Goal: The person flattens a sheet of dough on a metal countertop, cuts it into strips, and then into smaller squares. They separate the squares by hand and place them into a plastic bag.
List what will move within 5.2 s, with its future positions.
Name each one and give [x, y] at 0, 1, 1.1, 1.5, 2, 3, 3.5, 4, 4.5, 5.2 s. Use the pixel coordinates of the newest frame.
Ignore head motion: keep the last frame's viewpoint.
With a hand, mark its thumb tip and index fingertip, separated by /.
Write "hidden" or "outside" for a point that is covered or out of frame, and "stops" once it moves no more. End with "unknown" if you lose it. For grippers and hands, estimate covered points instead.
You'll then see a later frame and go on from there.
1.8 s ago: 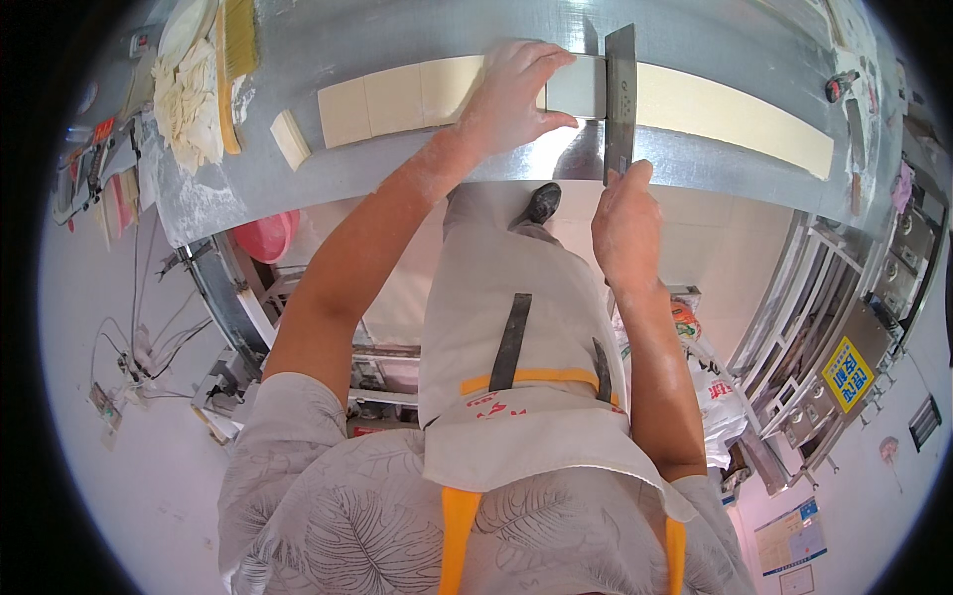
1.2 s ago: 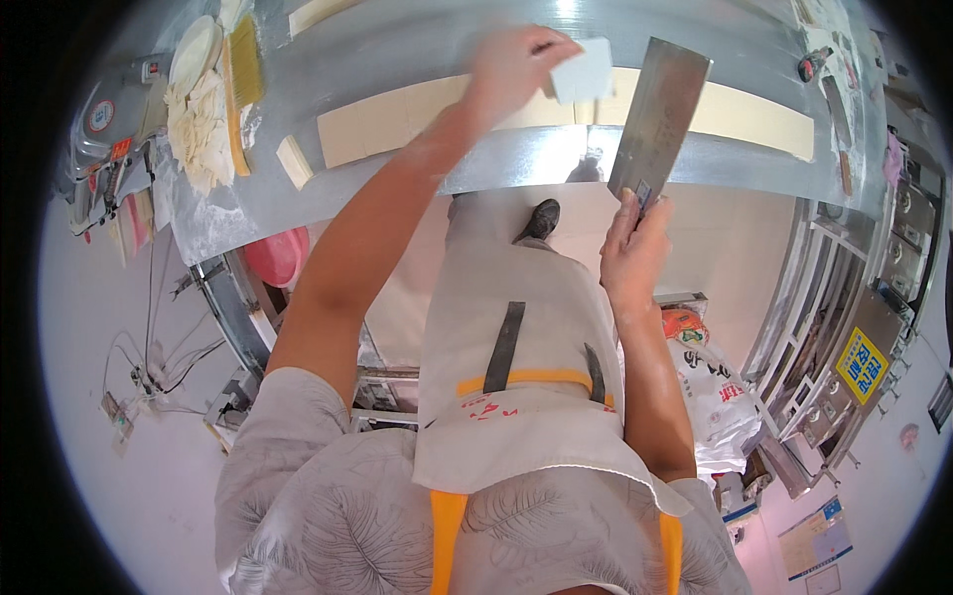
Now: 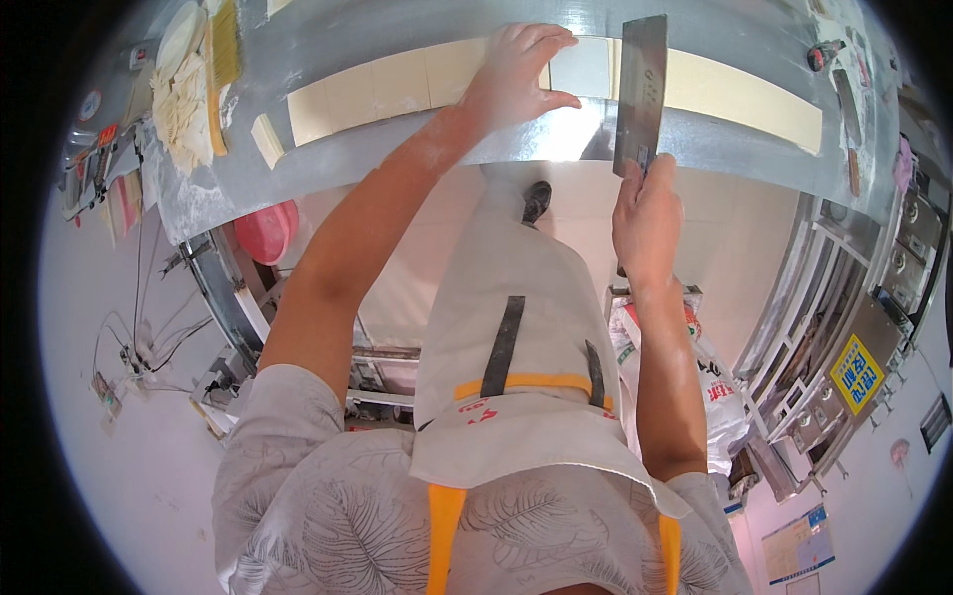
steel cleaver: [642, 95] [693, 95] [699, 97] [720, 120] [707, 110] [664, 88] [752, 131] [744, 150] [745, 134] [725, 107]
square grey cutting template: [581, 67] [598, 18] [612, 28] [634, 67] [635, 70] [631, 70] [677, 66] [684, 89] [683, 82] [682, 81]
left hand: [579, 103]/[582, 43] [598, 21]/[586, 11] [611, 15]/[598, 10] [634, 95]/[636, 32] [629, 108]/[636, 42] [629, 106]/[636, 54] [674, 49]/[664, 41] [676, 116]/[692, 62] [676, 111]/[687, 55] [675, 111]/[684, 65]
right hand: [631, 166]/[646, 177] [657, 171]/[665, 185] [664, 172]/[671, 189] [690, 193]/[695, 207] [691, 180]/[699, 197] [663, 167]/[673, 159] [719, 196]/[722, 206] [717, 215]/[722, 224] [724, 197]/[730, 207] [719, 172]/[730, 178]

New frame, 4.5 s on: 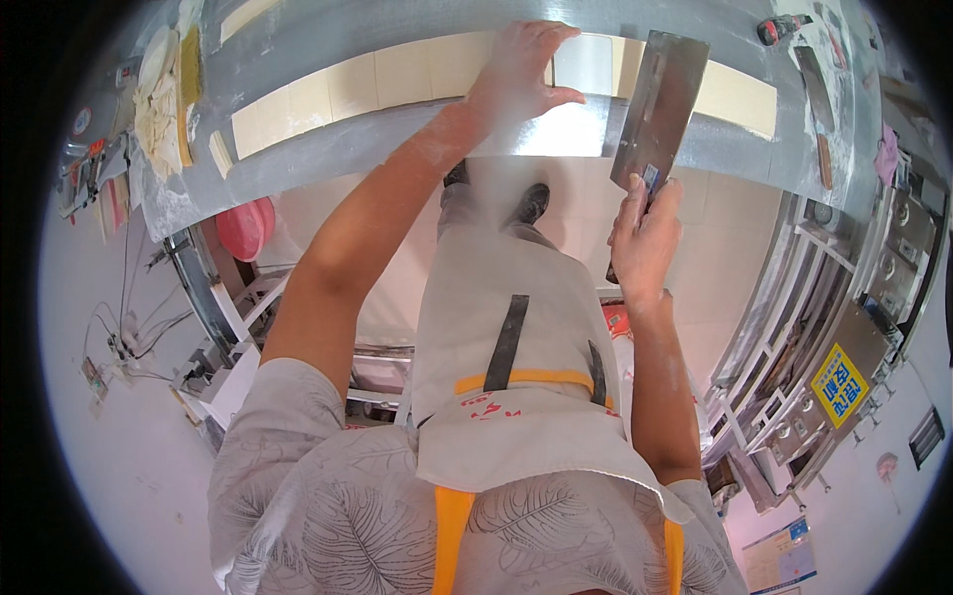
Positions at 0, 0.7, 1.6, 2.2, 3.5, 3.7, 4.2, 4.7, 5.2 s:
steel cleaver: [660, 113] [630, 85] [716, 120] [700, 123] [680, 89] [668, 84] [750, 121] [748, 149] [744, 137]
square grey cutting template: [582, 64] [582, 64] [621, 46] [636, 69] [636, 70] [636, 70] [651, 30] [688, 79] [685, 80]
left hand: [580, 97]/[581, 34] [578, 97]/[581, 46] [622, 29]/[605, 27] [628, 102]/[636, 38] [629, 102]/[638, 49] [630, 100]/[635, 48] [645, 17]/[636, 11] [684, 112]/[697, 51] [680, 112]/[690, 52]
right hand: [634, 186]/[645, 197] [625, 158]/[641, 164] [675, 193]/[678, 202] [678, 192]/[685, 210] [677, 157]/[690, 161] [664, 159]/[676, 157] [711, 190]/[713, 199] [711, 217]/[714, 223] [719, 201]/[722, 211]

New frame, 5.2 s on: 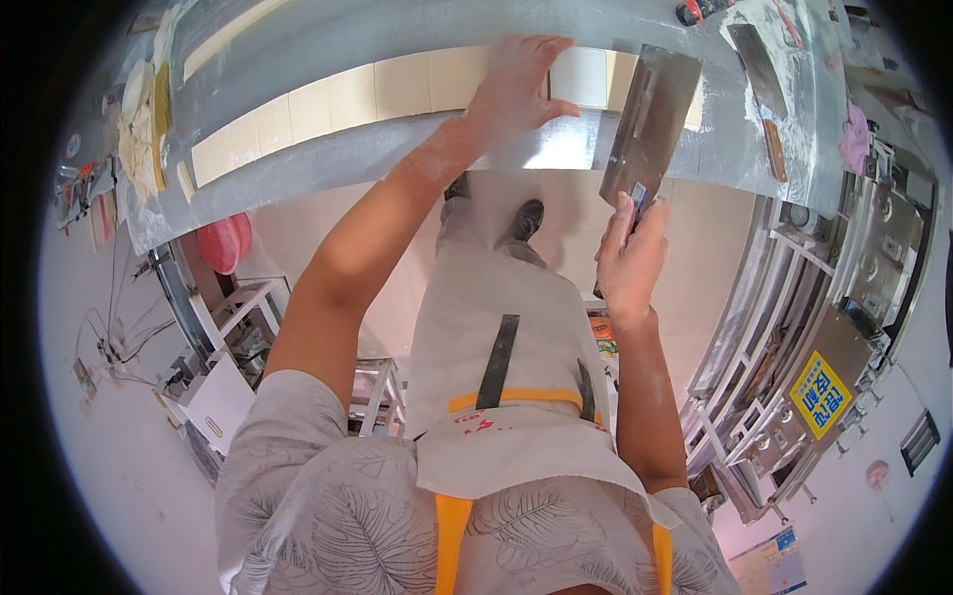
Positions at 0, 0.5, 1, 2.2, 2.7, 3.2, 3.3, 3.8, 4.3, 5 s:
steel cleaver: [651, 128] [634, 101] [619, 94] [727, 146] [714, 152] [691, 124] [685, 113] [673, 104] [661, 103] [756, 181]
square grey cutting template: [578, 76] [579, 78] [577, 77] [628, 78] [632, 84] [631, 84] [632, 83] [630, 82] [634, 79] [679, 96]
left hand: [578, 111]/[578, 44] [578, 111]/[576, 46] [578, 109]/[578, 50] [619, 113]/[623, 43] [629, 114]/[631, 49] [627, 112]/[631, 53] [626, 112]/[634, 57] [626, 111]/[635, 61] [625, 104]/[636, 66] [678, 110]/[684, 59]
right hand: [623, 202]/[631, 213] [626, 167]/[643, 177] [615, 176]/[630, 165] [688, 207]/[687, 217] [683, 213]/[685, 226] [680, 189]/[692, 203] [677, 179]/[692, 191] [668, 170]/[682, 177] [654, 180]/[667, 172] [722, 235]/[721, 247]

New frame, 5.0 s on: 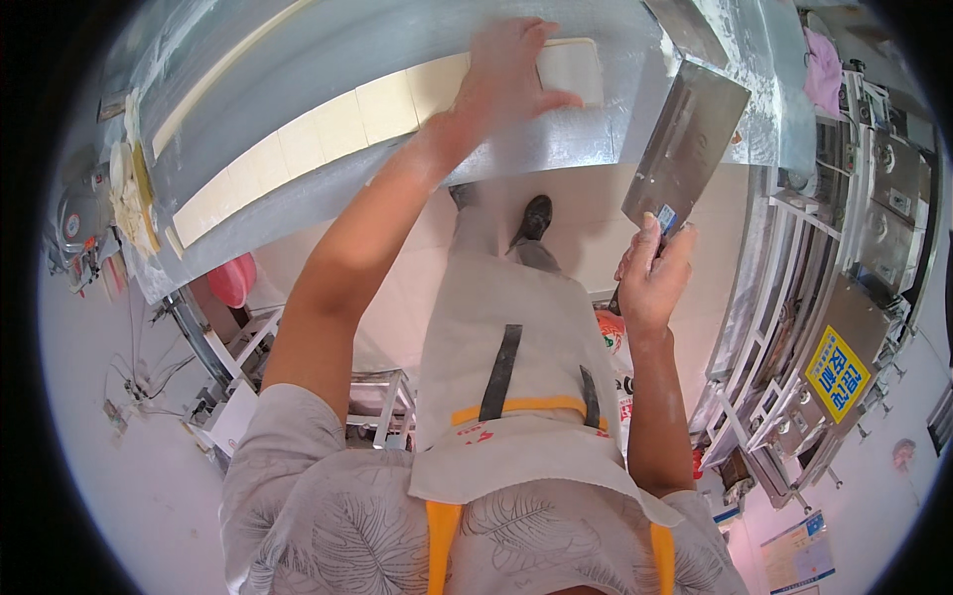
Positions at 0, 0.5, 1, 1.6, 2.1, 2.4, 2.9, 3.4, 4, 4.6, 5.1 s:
steel cleaver: [685, 149] [674, 144] [660, 127] [617, 83] [612, 79] [622, 78] [606, 80] [596, 71] [730, 81] [714, 67] [714, 67]
square grey cutting template: [567, 73] [564, 69] [563, 71] [562, 69] [562, 70] [562, 70] [561, 70] [560, 71] outside [505, 1] [505, 1]
stack of square dough wrappers: [573, 70] [573, 70] [573, 70] [573, 70] [573, 70] [573, 70] [573, 70] [573, 70] [573, 70] [577, 104] [560, 124]
narrow dough trimming: hidden hidden hidden hidden hidden [596, 69] hidden hidden [629, 71] stops
left hand: [572, 89]/[561, 30] [567, 107]/[558, 38] [562, 104]/[555, 40] [560, 103]/[557, 41] [559, 103]/[556, 43] [560, 104]/[558, 45] [558, 103]/[560, 50] [561, 104]/[563, 52] [570, 70]/[555, 23] [587, 99]/[593, 70] [549, 177]/[555, 177]
right hand: [648, 222]/[652, 236] [641, 217]/[649, 234] [638, 207]/[648, 220] [624, 151]/[642, 158] [618, 148]/[637, 153] [623, 149]/[641, 153] [613, 150]/[630, 154] [604, 148]/[618, 149] [719, 128]/[740, 115] [681, 124]/[691, 100] [581, 107]/[574, 90]

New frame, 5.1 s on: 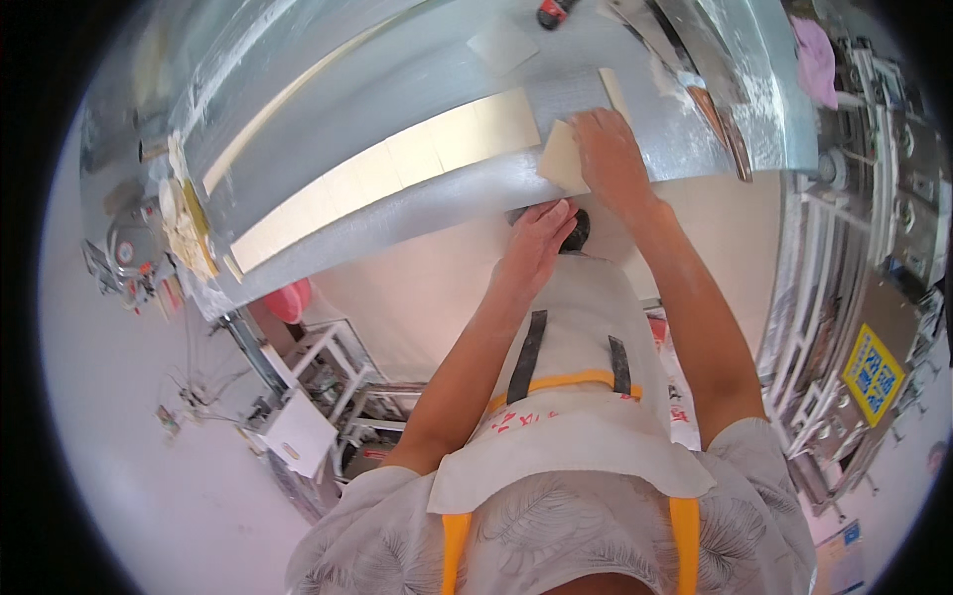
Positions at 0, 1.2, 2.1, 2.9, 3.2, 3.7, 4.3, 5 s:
stack of square dough wrappers: [566, 156] [668, 31] hidden hidden hidden outside outside [294, 98]
left hand: [562, 204]/[570, 202] [660, 28]/[625, 30] unknown
right hand: [583, 137]/[576, 122] outside unknown

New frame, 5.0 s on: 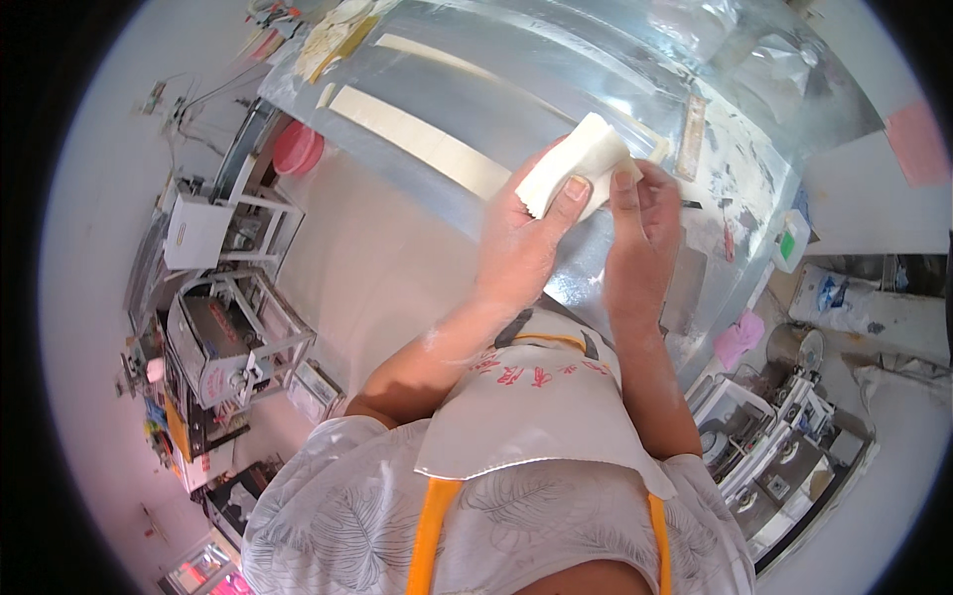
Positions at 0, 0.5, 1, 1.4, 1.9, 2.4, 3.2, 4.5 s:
stack of square dough wrappers: [576, 170] [498, 201] [481, 205] [474, 208] [477, 221] [468, 238] [481, 235] [450, 237]
single torn dough wrapper: hidden hidden hidden [502, 234] [494, 241] [549, 223] [561, 251] hidden
left hand: [580, 187]/[571, 146] [484, 223]/[490, 166] [469, 227]/[471, 174] [471, 226]/[470, 182] [475, 228]/[480, 199] [461, 233]/[479, 216] [480, 236]/[486, 219] [448, 259]/[458, 214]
right hand: [623, 174]/[632, 158] [542, 206]/[539, 184] [539, 207]/[526, 196] [535, 212]/[518, 196] [526, 210]/[511, 201] [582, 196]/[586, 177] [578, 247]/[581, 237] [470, 245]/[455, 227]

